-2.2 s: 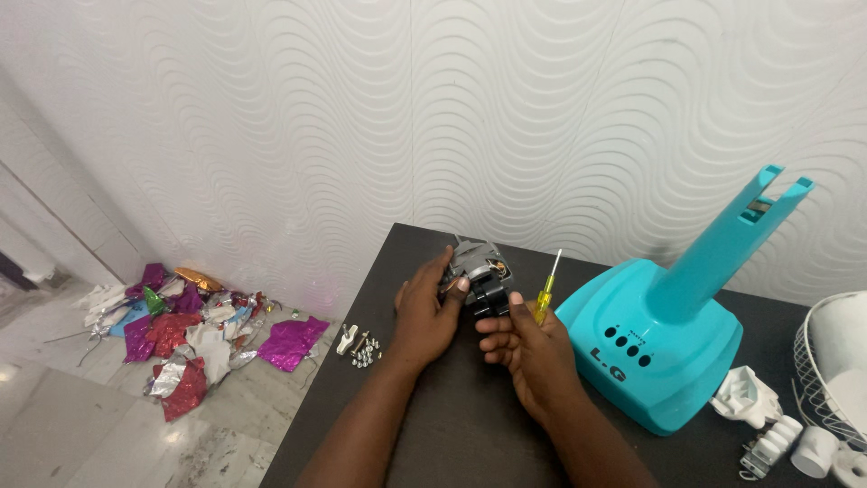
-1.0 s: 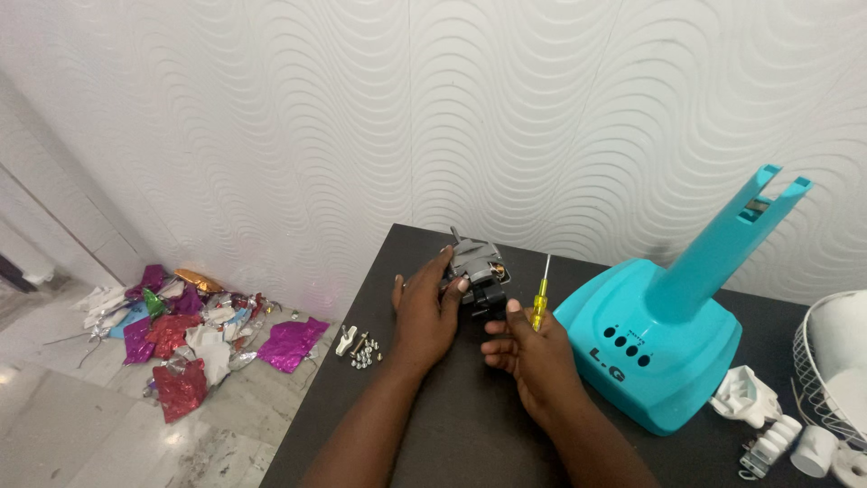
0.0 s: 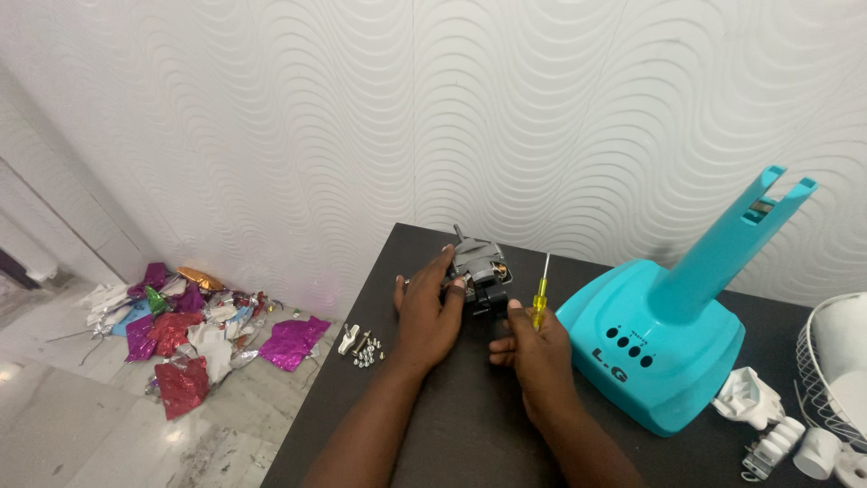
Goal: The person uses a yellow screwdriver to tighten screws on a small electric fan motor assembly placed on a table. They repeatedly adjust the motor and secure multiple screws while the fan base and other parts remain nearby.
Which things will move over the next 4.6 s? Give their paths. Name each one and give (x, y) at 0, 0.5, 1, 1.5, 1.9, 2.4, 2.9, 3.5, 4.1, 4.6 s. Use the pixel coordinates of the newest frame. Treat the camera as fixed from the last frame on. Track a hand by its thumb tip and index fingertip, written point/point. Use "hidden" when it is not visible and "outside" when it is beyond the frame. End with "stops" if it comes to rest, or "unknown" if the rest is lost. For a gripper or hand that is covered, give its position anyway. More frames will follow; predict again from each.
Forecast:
yellow screwdriver: (540, 296) (536, 294) (492, 313) (450, 332) (434, 352) (426, 359) (427, 360) (425, 360) (444, 341) (482, 329)
left hand: (457, 283)/(450, 249) (459, 285)/(452, 248) (454, 297)/(452, 264) (356, 319)/(363, 303) (332, 346)/(347, 335) (363, 365)/(362, 345) (373, 366)/(360, 341) (368, 362)/(363, 348) (374, 347)/(368, 336) (422, 325)/(419, 315)
right hand: (514, 302)/(509, 316) (511, 297)/(506, 313) (474, 317)/(488, 337) (441, 342)/(449, 338) (428, 361)/(431, 339) (426, 375)/(425, 349) (428, 376)/(427, 350) (427, 376)/(427, 352) (444, 358)/(450, 344) (459, 333)/(469, 315)

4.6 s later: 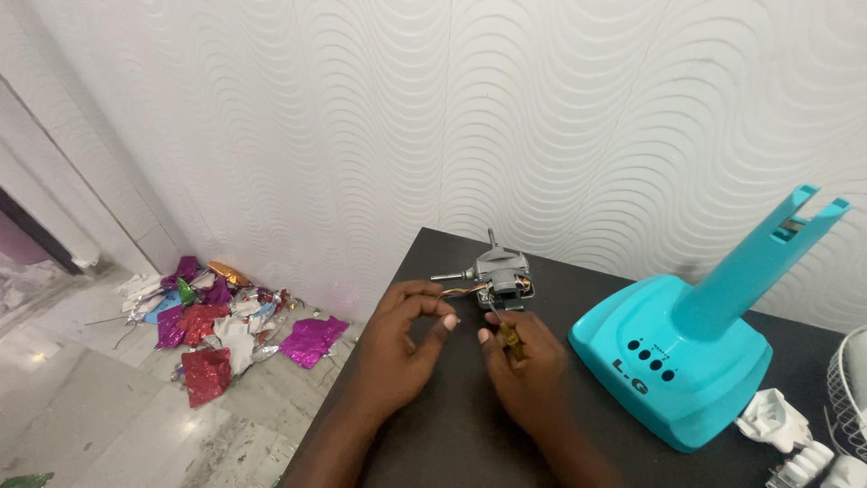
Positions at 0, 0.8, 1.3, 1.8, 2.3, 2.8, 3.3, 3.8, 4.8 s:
yellow screwdriver: (507, 332) (542, 321) (537, 315) (546, 316) (549, 310) (539, 310) (549, 305) (560, 305) (558, 309)
small metal screw: (458, 320) (520, 300) hidden hidden hidden hidden hidden hidden hidden
left hand: (449, 324)/(446, 314) (512, 298)/(515, 300) (487, 322)/(472, 252) (505, 321)/(477, 265) (496, 300)/(481, 268) (496, 303)/(484, 269) (498, 302)/(487, 270) (496, 301)/(487, 266) (515, 314)/(508, 272)
right hand: (484, 334)/(494, 317) (521, 310)/(526, 303) (521, 309)/(531, 297) (524, 309)/(532, 300) (537, 310)/(548, 301) (537, 318)/(547, 305) (541, 311)/(553, 298) (536, 309)/(564, 294) (528, 306)/(542, 307)

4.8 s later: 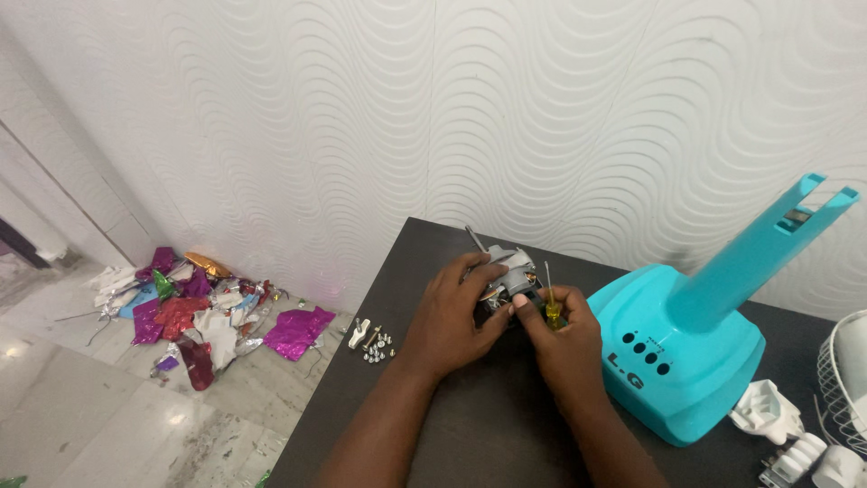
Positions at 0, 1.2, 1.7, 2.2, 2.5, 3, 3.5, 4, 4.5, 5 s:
yellow screwdriver: (551, 302) (548, 302) (551, 301) (551, 301) (552, 301) (558, 298) (534, 308) (540, 305) stops
small metal screw: hidden (483, 335) (482, 330) hidden hidden hidden (507, 306) (511, 306) (505, 331) (499, 356)
left hand: (507, 310)/(500, 265) (486, 293)/(476, 265) (482, 343)/(483, 329) (479, 336)/(474, 331) (487, 326)/(478, 319) (490, 311)/(487, 307) (493, 302)/(498, 297) (506, 305)/(507, 297) (510, 309)/(510, 299) (508, 315)/(504, 303)
right hand: (521, 300)/(535, 300) (520, 310)/(537, 297) (521, 303)/(534, 294) (521, 305)/(535, 295) (521, 305)/(534, 295) (527, 312)/(546, 292) (508, 317)/(515, 304) (514, 317)/(519, 309) (517, 313)/(524, 303) (525, 313)/(529, 294)

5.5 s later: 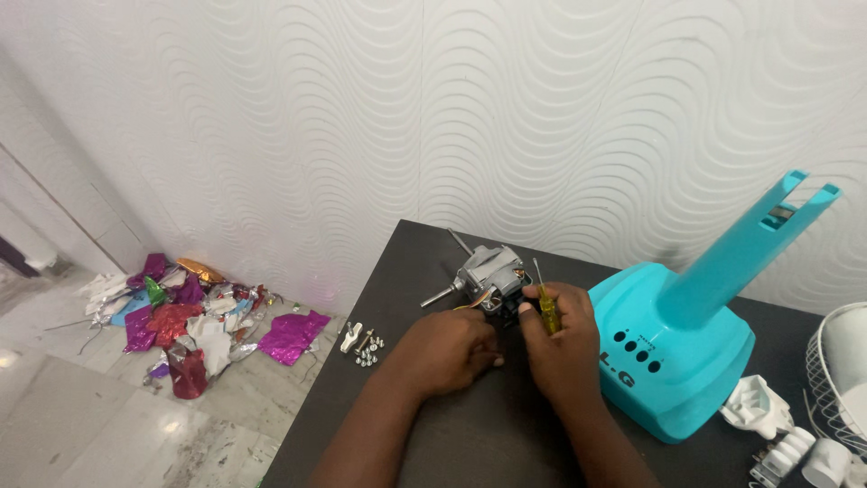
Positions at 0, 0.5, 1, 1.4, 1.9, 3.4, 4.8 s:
yellow screwdriver: (545, 300) (543, 303) (526, 309) (532, 307) (542, 309) (547, 308) (534, 316)
small metal screw: (496, 340) (500, 323) (503, 306) (506, 307) hidden (509, 307) (503, 303)
left hand: (500, 360)/(490, 353) (498, 337)/(487, 324) (492, 306)/(488, 299) (500, 306)/(495, 302) (511, 311)/(504, 304) (502, 319)/(498, 305) (501, 312)/(499, 298)
right hand: (526, 308)/(530, 292) (524, 310)/(526, 290) (508, 313)/(505, 310) (512, 310)/(507, 308) (517, 310)/(522, 302) (521, 312)/(526, 295) (513, 315)/(515, 295)

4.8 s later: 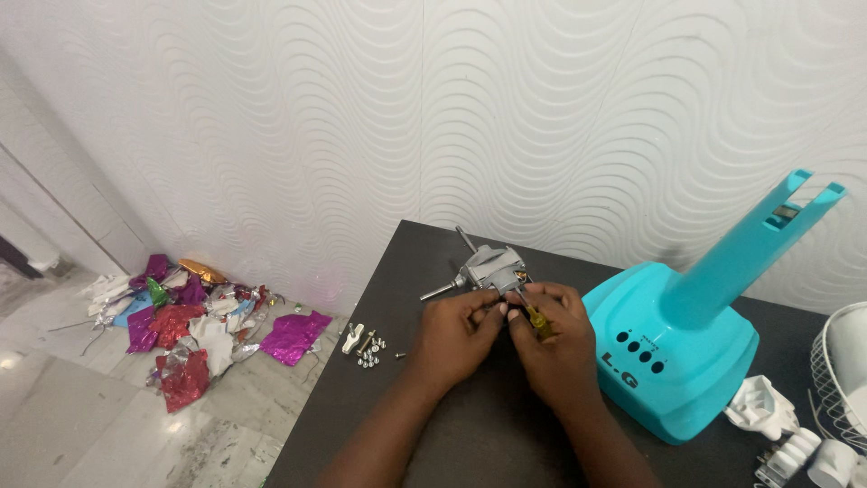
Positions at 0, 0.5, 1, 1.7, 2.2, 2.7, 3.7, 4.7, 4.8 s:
grey and black fan motor: (494, 271) (495, 268) (495, 270) (491, 271) (473, 265) stops
left hand: (500, 311)/(498, 296) (495, 295)/(493, 288) (498, 301)/(486, 295) (499, 295)/(453, 265) (478, 283)/(435, 264) stops
right hand: (512, 314)/(515, 294) (514, 317)/(534, 293) (510, 312)/(533, 290) (523, 305)/(542, 291) (528, 309)/(541, 295) (536, 315)/(544, 297) (531, 310)/(538, 290) (525, 312)/(541, 304) (529, 310)/(543, 301)

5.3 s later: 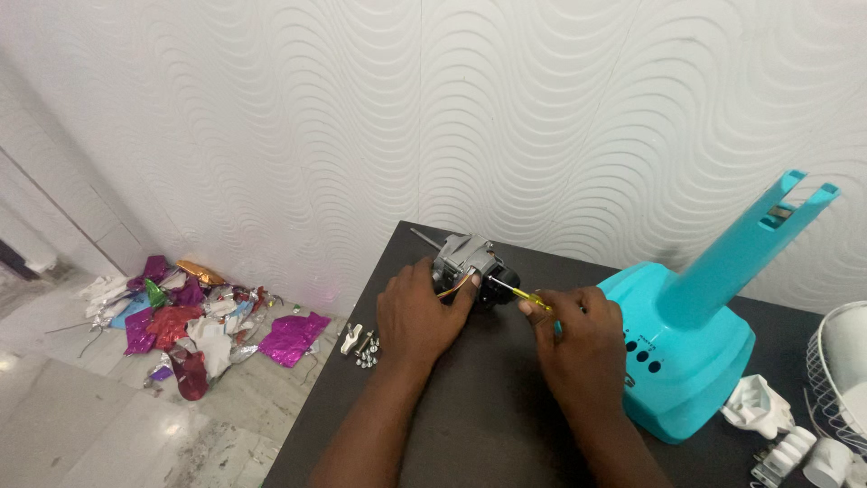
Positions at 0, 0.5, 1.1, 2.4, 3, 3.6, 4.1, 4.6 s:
right hand: (526, 308)/(545, 299) (527, 302)/(549, 314) (518, 307)/(546, 307) (517, 313)/(544, 305) (522, 309)/(539, 305) (522, 309)/(536, 305) (517, 309)/(536, 308) (517, 305)/(544, 329)

